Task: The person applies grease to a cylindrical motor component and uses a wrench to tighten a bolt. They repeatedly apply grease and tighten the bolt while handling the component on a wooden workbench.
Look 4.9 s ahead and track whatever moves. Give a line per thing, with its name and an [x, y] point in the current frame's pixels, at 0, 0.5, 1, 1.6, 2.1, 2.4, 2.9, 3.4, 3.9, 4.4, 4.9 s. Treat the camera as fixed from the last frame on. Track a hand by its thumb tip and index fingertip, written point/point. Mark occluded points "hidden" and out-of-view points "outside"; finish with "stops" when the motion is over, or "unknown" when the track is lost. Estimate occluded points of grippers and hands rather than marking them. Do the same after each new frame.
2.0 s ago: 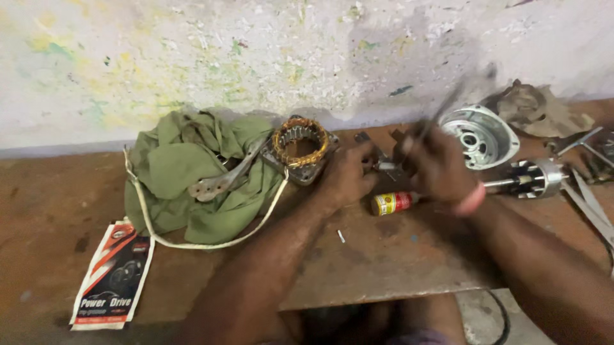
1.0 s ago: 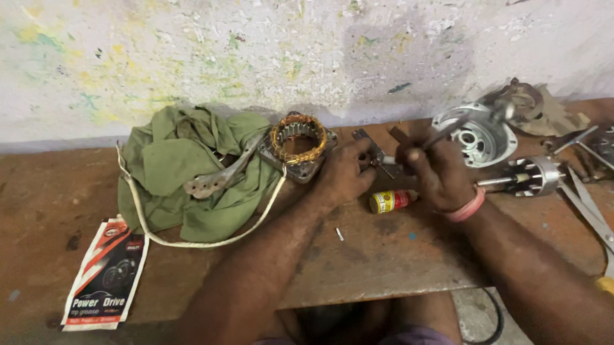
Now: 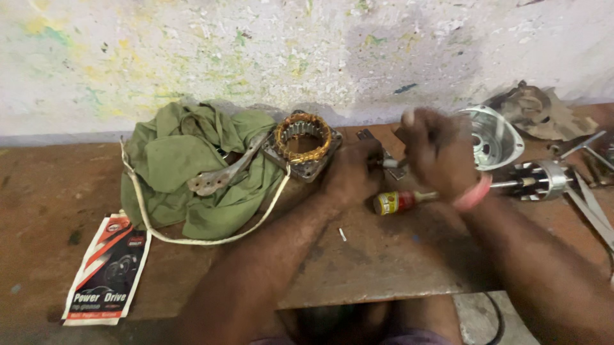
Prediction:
steel offset ring wrench: [407, 139] [421, 106] [400, 227] [381, 229] [430, 105] [436, 110] [437, 145] [432, 187] [441, 170] [427, 157] [420, 100]
right hand: [408, 115]/[406, 145] [407, 77]/[403, 98] [381, 222]/[394, 211] [366, 208]/[369, 205] [396, 111]/[397, 128] [422, 108]/[417, 121] [411, 151]/[409, 156] [411, 195]/[412, 198] [409, 164]/[410, 167] [397, 156]/[396, 159] [400, 82]/[402, 117]

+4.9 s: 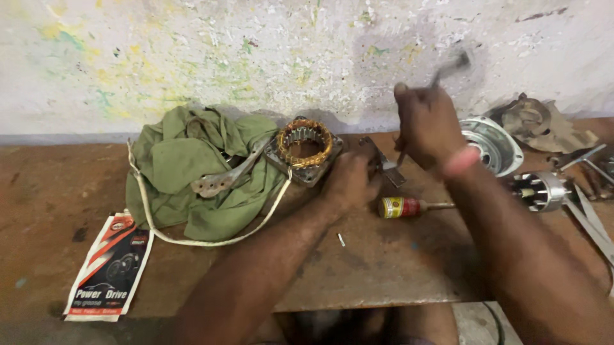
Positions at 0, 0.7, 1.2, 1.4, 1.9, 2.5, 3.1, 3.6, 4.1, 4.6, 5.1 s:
steel offset ring wrench: [422, 107] [438, 114] [442, 194] [433, 197] [491, 167] [491, 155] [486, 154] [485, 153] [486, 153] [489, 152] [554, 149]
small yellow and red lubricant bottle: [402, 207] [402, 207] [402, 207] [402, 207] [413, 203] [383, 113] [408, 121] [406, 124] [402, 124] [403, 123] [438, 190]
rusty cylindrical motor component: [374, 168] [375, 168] [382, 162] [384, 167] [390, 179] [390, 179] [390, 179] [390, 179] [390, 179] [390, 179] [384, 175]
left hand: [379, 176]/[377, 161] [381, 177]/[378, 158] [383, 172]/[391, 141] [393, 192]/[382, 173] [407, 221]/[402, 191] [390, 118]/[382, 100] [425, 136]/[413, 104] [422, 141]/[404, 105] [419, 140]/[399, 106] [419, 140]/[400, 108] [417, 199]/[448, 168]
right hand: [402, 89]/[405, 124] [415, 107]/[412, 127] [406, 175]/[406, 173] [403, 171]/[403, 169] [464, 138]/[448, 143] [458, 137]/[443, 143] [453, 138]/[436, 145] [452, 139]/[435, 147] [452, 136]/[439, 145] [455, 135]/[442, 144] [536, 118]/[498, 119]

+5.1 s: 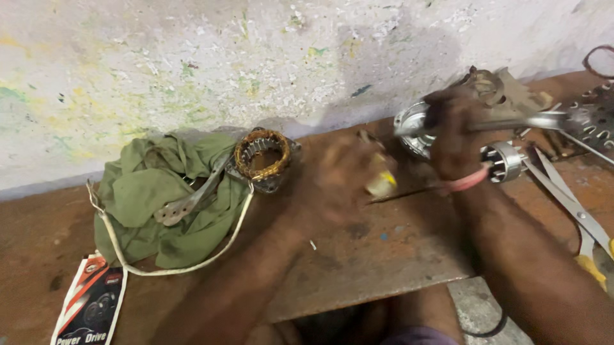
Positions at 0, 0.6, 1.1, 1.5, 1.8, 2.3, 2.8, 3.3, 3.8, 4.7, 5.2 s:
steel offset ring wrench: [480, 125] [451, 120] [403, 166] [374, 207] [371, 199] [356, 109] [354, 174] [373, 106] [377, 151] [366, 156] [359, 104]
small yellow and red lubricant bottle: [382, 182] [424, 216] stops
rusty cylindrical motor component: [329, 176] [328, 173] [331, 171] [327, 169] [329, 169] [331, 168] [327, 168] [328, 167] [325, 161] [329, 164] [332, 167]
left hand: [367, 193]/[385, 159] [346, 175]/[326, 140] [336, 180]/[331, 158] [334, 177]/[328, 161] [335, 173]/[328, 164] [338, 174]/[330, 160] [338, 178]/[329, 164] [338, 172]/[332, 156] [335, 169]/[331, 154] [338, 170]/[332, 156] [342, 172]/[335, 154]
right hand: [456, 99]/[428, 104] [418, 104]/[400, 119] [358, 164]/[365, 168] [341, 201]/[347, 194] [345, 185]/[353, 181] [337, 79]/[343, 106] [327, 159]/[345, 168] [360, 106]/[361, 128] [356, 164]/[357, 168] [330, 136]/[349, 157] [334, 95]/[349, 114]

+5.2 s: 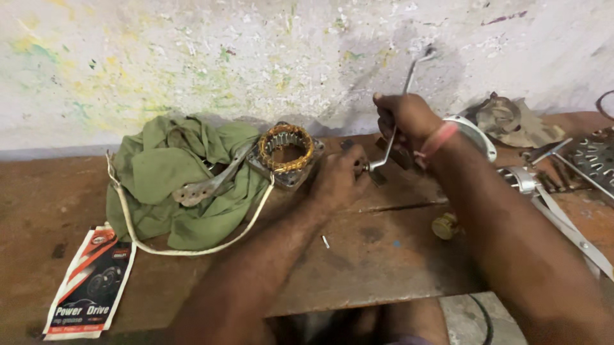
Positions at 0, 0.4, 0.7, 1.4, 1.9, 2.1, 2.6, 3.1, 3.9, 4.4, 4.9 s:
steel offset ring wrench: [400, 108] [422, 124] [419, 236] [436, 208] [413, 151] [406, 162] [471, 153] [404, 112] [399, 119] [409, 119] [415, 130]
left hand: [369, 173]/[364, 155] [368, 176]/[365, 157] [360, 168]/[374, 151] [359, 159]/[370, 116] [366, 176]/[366, 157] [364, 178]/[364, 166] [364, 171]/[362, 153] [365, 174]/[358, 158] stops
right hand: [375, 96]/[390, 117] [392, 112]/[396, 142] [378, 214]/[392, 206] [395, 188]/[396, 183] [384, 166]/[389, 171] [386, 176]/[382, 169] [440, 138]/[425, 136] [396, 110]/[392, 131] [392, 111]/[389, 131] [397, 122]/[395, 131] [385, 165]/[391, 162]

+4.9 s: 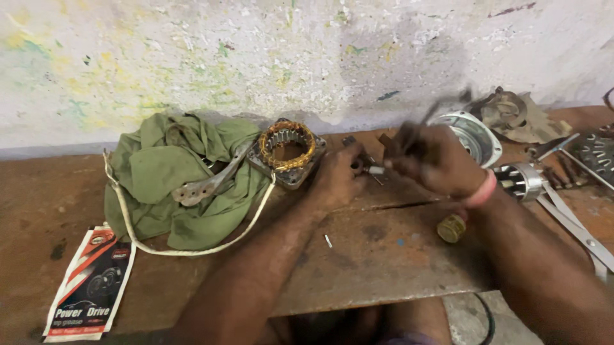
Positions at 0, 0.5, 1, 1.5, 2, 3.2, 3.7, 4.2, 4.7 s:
steel offset ring wrench: [420, 129] [396, 179] [419, 118] [409, 121] [427, 127] [434, 126] [420, 114] [398, 224] [457, 134]
right hand: [390, 165]/[396, 162] [388, 185]/[383, 174] [407, 120]/[401, 138] [395, 128]/[392, 134] [406, 148]/[416, 147] [404, 126]/[404, 135] [398, 127]/[397, 138] [388, 217]/[378, 203] [418, 123]/[414, 135]

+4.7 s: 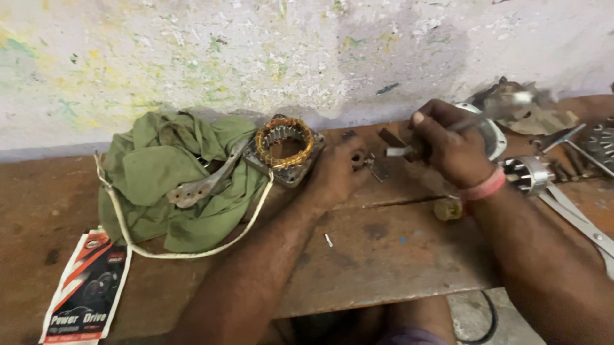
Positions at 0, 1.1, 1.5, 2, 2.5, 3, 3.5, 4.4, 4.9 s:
steel offset ring wrench: [456, 127] [387, 221] [419, 115] [422, 110] [415, 110] [441, 104] [413, 118] [400, 210] [448, 172]
right hand: [415, 116]/[412, 128] [385, 216]/[372, 203] [396, 112]/[397, 124] [405, 106]/[399, 128] [390, 140]/[398, 143] [421, 113]/[416, 120] [400, 114]/[397, 127] [373, 183]/[386, 181] [412, 129]/[430, 154]

